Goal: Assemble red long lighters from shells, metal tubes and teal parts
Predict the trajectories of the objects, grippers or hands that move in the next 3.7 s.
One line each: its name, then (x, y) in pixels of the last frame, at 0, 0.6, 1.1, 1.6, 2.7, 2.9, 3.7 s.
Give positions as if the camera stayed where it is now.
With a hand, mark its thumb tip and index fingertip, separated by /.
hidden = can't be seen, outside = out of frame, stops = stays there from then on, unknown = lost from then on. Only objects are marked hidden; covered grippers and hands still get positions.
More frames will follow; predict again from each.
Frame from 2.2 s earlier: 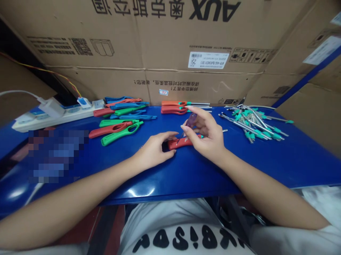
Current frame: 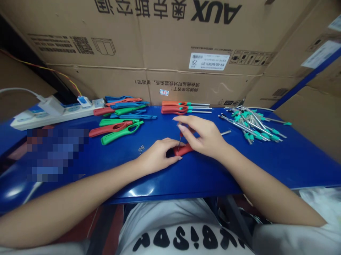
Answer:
left hand: (181, 158)/(186, 148) (181, 159)/(185, 144) (181, 158)/(182, 150) stops
right hand: (181, 129)/(173, 123) (178, 124)/(174, 119) (176, 134)/(173, 129) (177, 136)/(175, 129) (182, 136)/(168, 133) (178, 136)/(174, 134) (182, 134)/(168, 131)

